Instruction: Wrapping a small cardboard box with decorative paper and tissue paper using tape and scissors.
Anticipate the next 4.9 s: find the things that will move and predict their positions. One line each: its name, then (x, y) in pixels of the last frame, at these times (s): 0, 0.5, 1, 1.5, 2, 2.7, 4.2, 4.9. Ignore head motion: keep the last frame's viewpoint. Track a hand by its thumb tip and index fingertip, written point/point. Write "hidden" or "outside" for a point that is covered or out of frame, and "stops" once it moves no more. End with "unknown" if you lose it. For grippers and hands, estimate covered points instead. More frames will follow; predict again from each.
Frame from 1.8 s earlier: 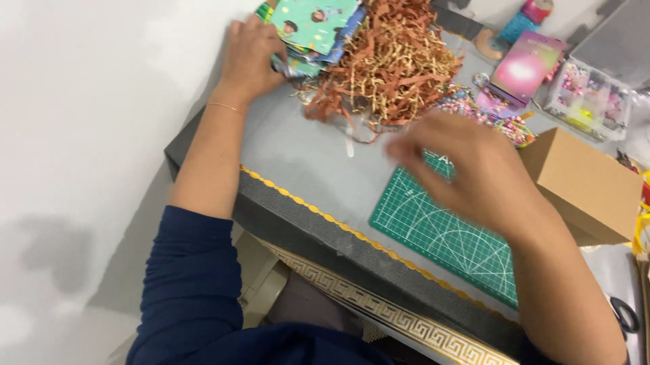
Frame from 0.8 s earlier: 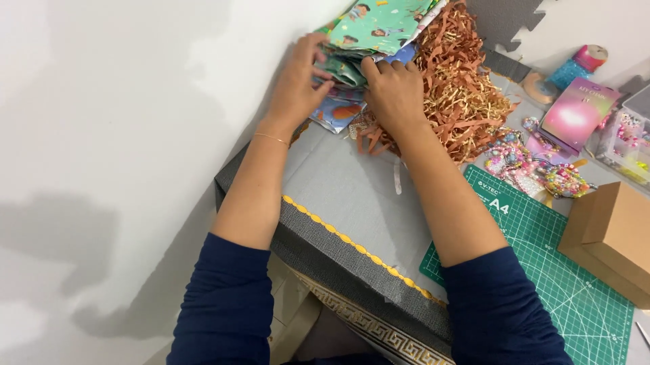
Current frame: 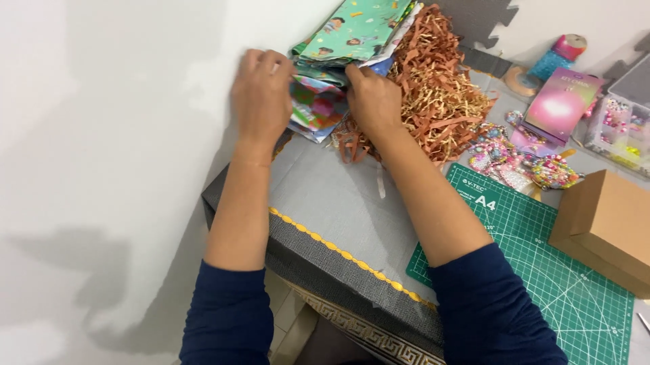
floral wrapping paper sheet with white back: (317, 101) (173, 103) (367, 150) (482, 296) (523, 297) (458, 277) (431, 234) (423, 220)
small brown cardboard box: (606, 229) (606, 229) (606, 229) (606, 229) (606, 229) (606, 229) (606, 229) outside
stack of folded patterned wrapping papers: (353, 41) (361, 40) (369, 71) (380, 118) stops
left hand: (277, 81)/(293, 73) outside (171, 135)/(165, 129) (391, 233)/(406, 224) (347, 244)/(385, 220) (436, 317)/(437, 296) (313, 180)/(292, 194) (328, 153)/(317, 155)
right hand: (359, 88)/(354, 79) (351, 92)/(351, 98) (541, 200)/(570, 167) outside outside outside (568, 339)/(564, 308) outside

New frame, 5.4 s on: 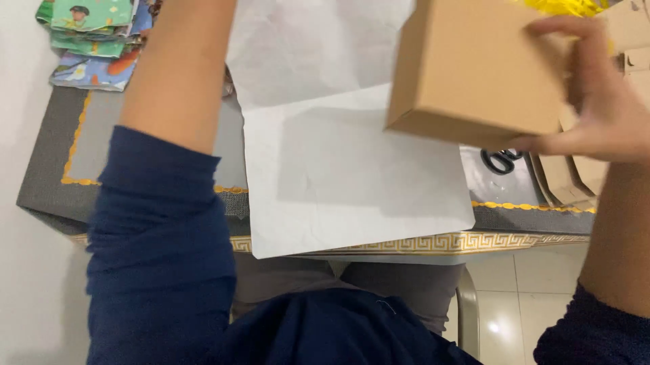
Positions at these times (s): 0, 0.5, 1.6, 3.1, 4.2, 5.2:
floral wrapping paper sheet with white back: (310, 152) (357, 188) (365, 75) (368, 60) stops
small brown cardboard box: (477, 71) (364, 125) (359, 129) (366, 101) stops
right hand: (517, 141)/(537, 41) (395, 167)/(381, 95) (388, 165)/(395, 158) (418, 141)/(420, 121) (367, 148)/(363, 124) (448, 170)/(458, 154)

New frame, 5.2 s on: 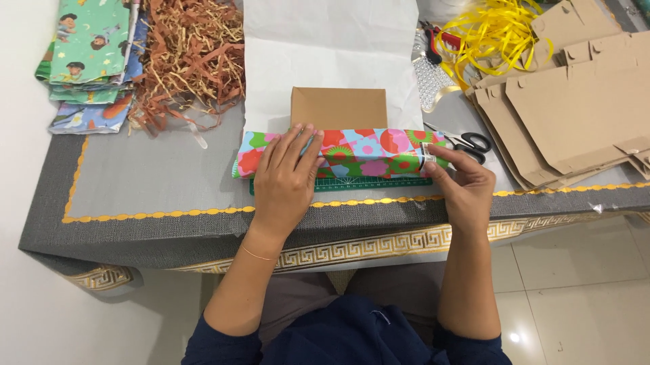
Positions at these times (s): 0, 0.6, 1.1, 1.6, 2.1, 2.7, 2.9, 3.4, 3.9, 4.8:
floral wrapping paper sheet with white back: (335, 76) (321, 80) (317, 76) (325, 77) (325, 74) (323, 75) (320, 75) (326, 77) (325, 81) (326, 75)
roll of clear tape: hidden hidden hidden hidden hidden hidden (176, 111) (126, 150) (115, 104) (153, 58)
left hand: (323, 158)/(323, 135) (327, 156)/(324, 133) (297, 185)/(290, 130) (275, 172)/(276, 144) (261, 154)/(256, 147) (172, 132)/(161, 119) (168, 120)/(155, 112) (89, 158)/(99, 169) (111, 139)/(112, 133) (140, 77)/(144, 72)
right hand: (423, 164)/(429, 148) (358, 160)/(356, 146) (352, 155)/(348, 143) (353, 155)/(349, 144) (352, 156)/(347, 144) (347, 158)/(344, 144) (351, 161)/(352, 142) (353, 162)/(353, 150) (355, 182)/(355, 178) (354, 178)/(356, 179)

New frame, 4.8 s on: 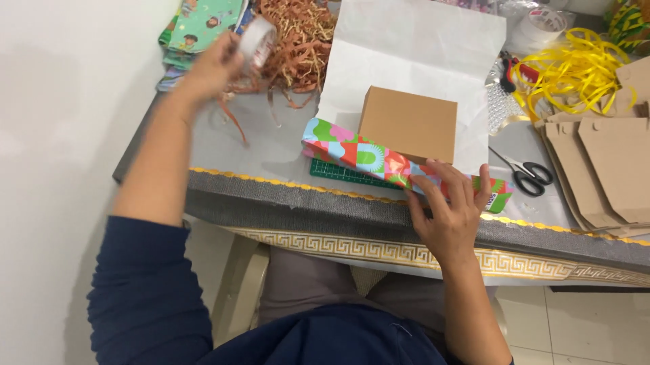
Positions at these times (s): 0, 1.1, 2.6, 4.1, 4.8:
floral wrapping paper sheet with white back: (411, 81) (411, 82) (400, 186) stops
roll of clear tape: (256, 44) (268, 16) (390, 256) (398, 260) (401, 261)
left hand: (242, 58)/(246, 54) (239, 33)/(262, 29) (374, 284)/(377, 288) (393, 297)/(386, 287) (392, 306)/(386, 295)
right hand: (411, 181)/(414, 182) (403, 183)/(421, 170) (417, 280)/(407, 243) (424, 246)/(411, 246) (420, 235)/(423, 233)

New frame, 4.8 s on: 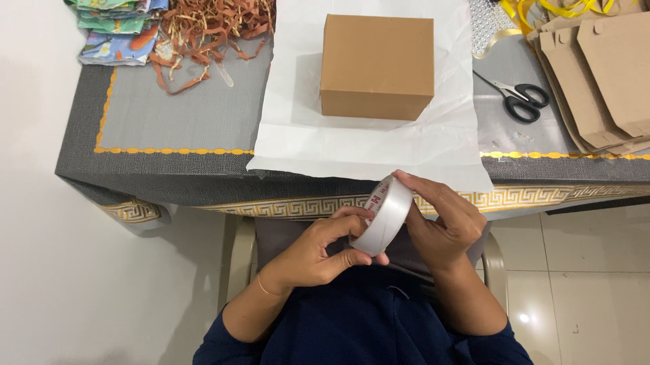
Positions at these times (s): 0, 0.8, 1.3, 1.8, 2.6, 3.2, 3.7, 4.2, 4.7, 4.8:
roll of clear tape: (382, 215) (374, 215) (350, 198) (344, 196) stops
left hand: (375, 264)/(369, 253) (383, 256)/(387, 220) (374, 239)/(362, 207) (376, 235)/(360, 214) (383, 230)/(364, 212) (380, 224)/(366, 212) (376, 223)/(366, 208) (375, 221)/(368, 207) (379, 219)/(366, 205) (381, 220)/(368, 206)
right hand: (401, 183)/(402, 181) (384, 192)/(377, 194) (385, 234)/(385, 224) (379, 227)/(388, 222) (386, 219)/(391, 219) (385, 213)/(390, 211) (392, 210)/(395, 212) (393, 204)/(393, 208) (393, 216)/(397, 204) (389, 212)/(394, 207)

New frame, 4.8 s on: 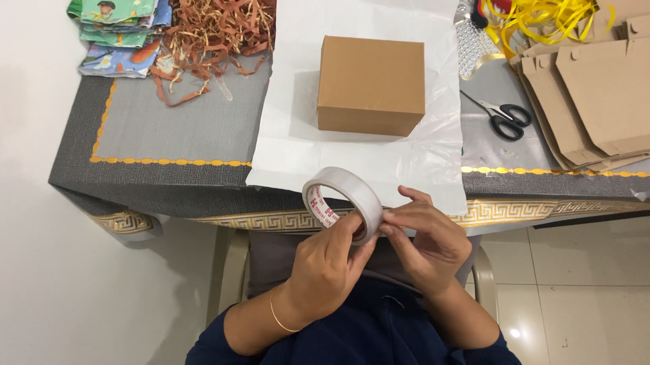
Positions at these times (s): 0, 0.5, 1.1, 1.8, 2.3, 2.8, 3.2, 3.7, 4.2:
roll of clear tape: (342, 205) (340, 201) (361, 219) (349, 234) (339, 225) (347, 231) (347, 232) (363, 240) (399, 238)
black-handled scissors: (500, 116) (500, 116) (500, 116) (499, 114) (446, 222) (406, 238) (408, 237) (519, 153) (522, 150)
small piece of clear tape: hidden hidden hidden hidden hidden hidden (363, 212) (357, 184) (393, 172)
left hand: (376, 233)/(364, 218) (374, 234)/(360, 215) (381, 249)/(383, 225) (354, 242)/(357, 215) (358, 238)/(359, 208) (366, 248)/(369, 219) (368, 251)/(372, 216) (355, 248)/(352, 185) (386, 237)/(389, 176)
right hand: (385, 225)/(389, 220) (391, 220)/(386, 231) (400, 220)/(395, 229) (514, 127)/(517, 114) (465, 234)/(449, 195) (429, 256)/(411, 221) (426, 251)/(409, 222) (511, 162)/(528, 156) (418, 251)/(418, 214)

